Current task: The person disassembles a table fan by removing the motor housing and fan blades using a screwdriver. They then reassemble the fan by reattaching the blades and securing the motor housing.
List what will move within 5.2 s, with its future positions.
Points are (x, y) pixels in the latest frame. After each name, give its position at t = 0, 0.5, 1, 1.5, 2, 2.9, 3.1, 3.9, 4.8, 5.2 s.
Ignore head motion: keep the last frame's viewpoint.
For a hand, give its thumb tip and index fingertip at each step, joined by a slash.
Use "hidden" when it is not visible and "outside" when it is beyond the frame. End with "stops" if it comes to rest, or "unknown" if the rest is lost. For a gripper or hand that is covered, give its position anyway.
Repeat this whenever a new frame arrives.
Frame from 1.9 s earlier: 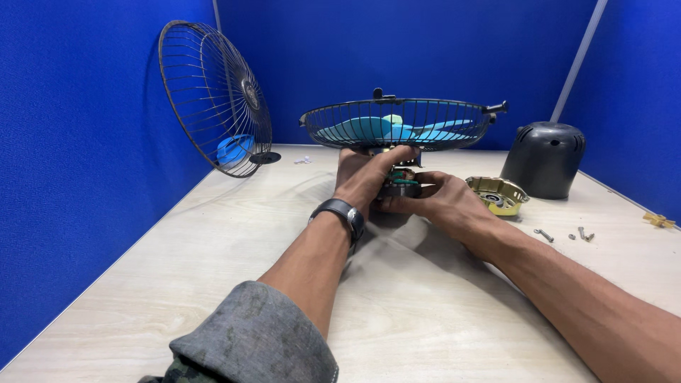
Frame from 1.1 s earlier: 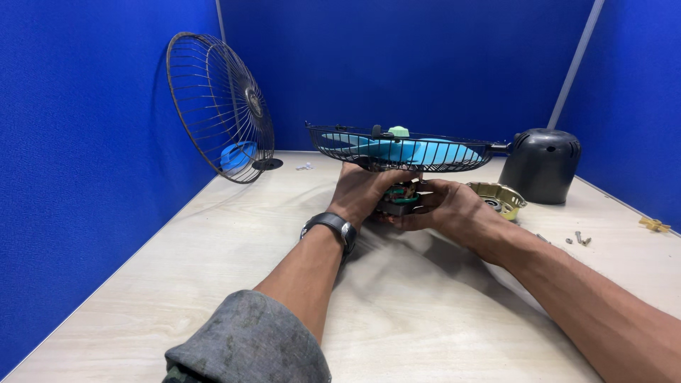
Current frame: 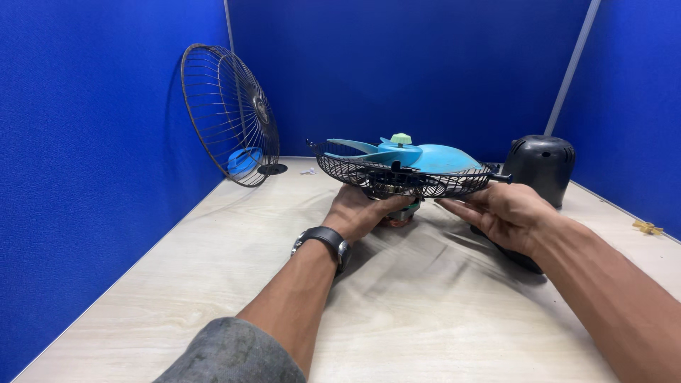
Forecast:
small light green cap nut: (401, 138) (397, 138) (394, 144) (395, 142) (394, 136) (392, 137) (391, 137) (399, 136) (402, 122) (398, 129)
left hand: (414, 202)/(397, 181) (301, 145)/(307, 167) (314, 149)/(267, 138) (399, 147)/(394, 125) (396, 141)/(395, 127) (401, 141)/(395, 136) (405, 141)/(393, 136) (400, 141)/(398, 128) (411, 112)/(398, 115) (404, 134)/(398, 116)
right hand: (471, 193)/(453, 198) (487, 154)/(476, 164) (481, 158)/(474, 165) (478, 148)/(472, 156) (454, 133)/(447, 129) (395, 158)/(407, 145) (396, 158)/(406, 149) (396, 157)/(406, 147) (401, 158)/(409, 149) (398, 155)/(404, 145)

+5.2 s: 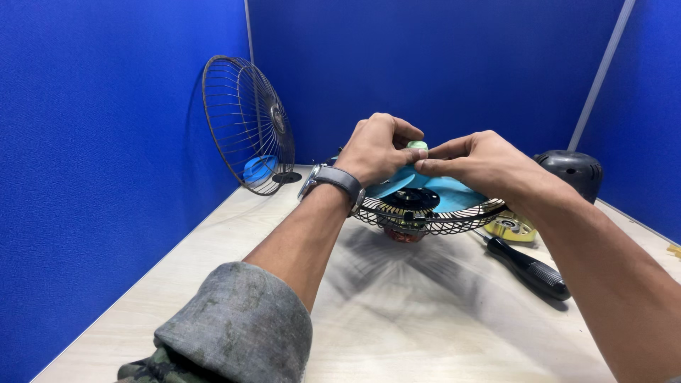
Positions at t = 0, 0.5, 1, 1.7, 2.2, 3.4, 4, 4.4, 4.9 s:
small light green cap nut: (417, 147) (421, 132) (428, 132) (458, 148) (521, 160) (598, 287) (589, 290) stops
left hand: (423, 152)/(417, 134) (425, 132)/(400, 110) (423, 129)/(419, 123) (460, 149)/(453, 135) (530, 176)/(508, 170) (491, 209)/(502, 211) (490, 214)/(508, 208) (498, 223)/(484, 201) (384, 156)/(382, 151)
right hand: (417, 172)/(423, 162) (434, 139)/(431, 126) (444, 126)/(440, 130) (472, 153)/(464, 144) (534, 166)/(532, 158) (605, 302)/(616, 281) (607, 249)/(605, 243) (549, 217)/(546, 203) (499, 173)/(493, 166)

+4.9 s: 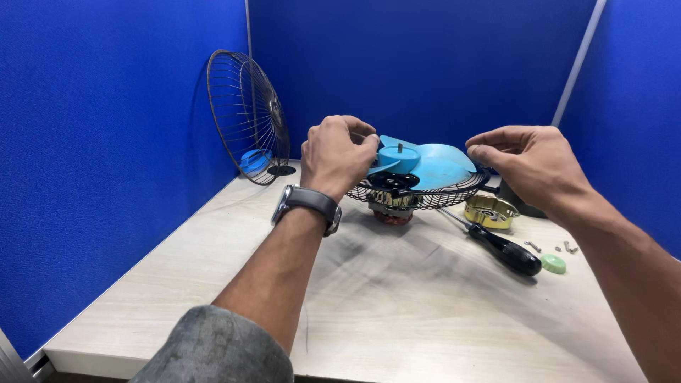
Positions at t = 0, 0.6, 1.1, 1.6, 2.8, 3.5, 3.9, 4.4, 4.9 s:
left hand: (374, 137)/(372, 133) (387, 130)/(368, 141) (392, 143)/(371, 149) (394, 169)/(376, 142) (345, 117)/(328, 120) (403, 136)/(381, 162) (389, 107)/(372, 155) (384, 101)/(365, 131) (413, 124)/(377, 120)
right hand: (476, 154)/(471, 149) (426, 146)/(434, 145) (420, 148)/(423, 146) (443, 140)/(444, 141) (446, 154)/(448, 159) (449, 143)/(447, 144) (442, 134)/(440, 161) (431, 133)/(433, 160) (425, 133)/(434, 156)

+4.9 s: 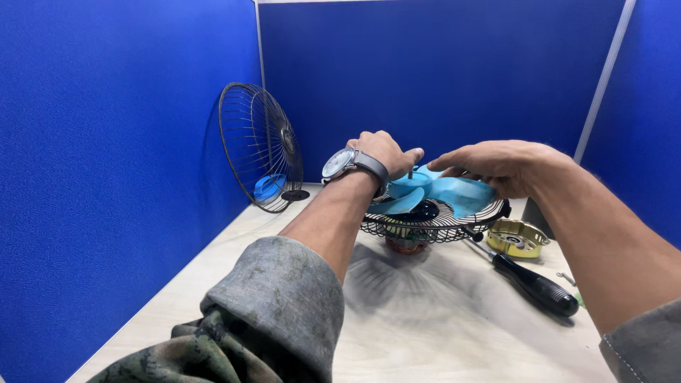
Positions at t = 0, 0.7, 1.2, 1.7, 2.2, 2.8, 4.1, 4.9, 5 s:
left hand: (423, 155)/(387, 152) (408, 140)/(388, 163) (409, 146)/(396, 173) (405, 165)/(402, 191) (404, 166)/(405, 189) (416, 150)/(392, 186) (425, 169)/(393, 174) (446, 197)/(436, 173) (438, 200)/(428, 182)
right hand: (436, 164)/(447, 186) (427, 170)/(438, 198) (427, 160)/(437, 198) (428, 172)/(439, 201) (431, 173)/(431, 198) (431, 168)/(432, 195) (474, 142)/(476, 154) (497, 225)/(495, 231) (486, 234)/(485, 237)

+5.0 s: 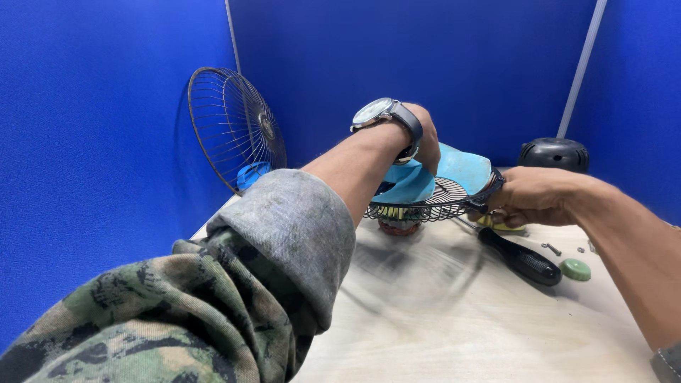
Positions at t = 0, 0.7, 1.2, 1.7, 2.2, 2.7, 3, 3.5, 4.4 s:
fan head with blue blades, black grille and motor: (406, 182) (399, 180) (404, 153) (406, 147) (415, 142) (407, 138) (402, 140) (409, 138) (430, 146)
left hand: (428, 178)/(418, 161) (410, 163)/(390, 163) (399, 149)/(371, 134) (399, 152)/(382, 126) (406, 142)/(382, 118) (386, 124)/(386, 132) (373, 119)/(376, 141) (394, 130)/(385, 123) (414, 188)/(400, 120)
right hand: (475, 209)/(475, 212) (424, 202)/(416, 200) (416, 181)/(423, 159) (435, 131)/(408, 155) (447, 116)/(427, 132) (432, 121)/(440, 110) (424, 123)/(437, 98) (446, 113)/(425, 130) (460, 127)/(443, 141)

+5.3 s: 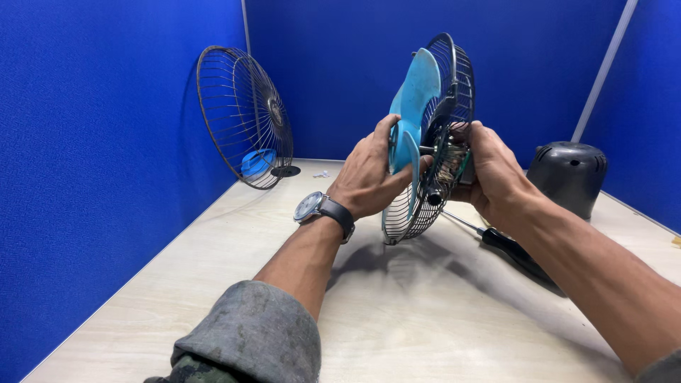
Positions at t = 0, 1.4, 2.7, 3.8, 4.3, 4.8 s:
fan head with blue blades, black grille and motor: (422, 147) (431, 146) (439, 150) (428, 150) (443, 158) (443, 158)
left hand: (427, 163)/(395, 113) (420, 169)/(391, 124) (404, 185)/(402, 114) (415, 170)/(385, 139) (391, 116)/(381, 118) (419, 195)/(422, 125)
right hand: (468, 124)/(437, 139) (475, 115)/(448, 142) (481, 128)/(461, 156) (470, 122)/(464, 154) (485, 128)/(445, 160) (470, 152)/(452, 176)

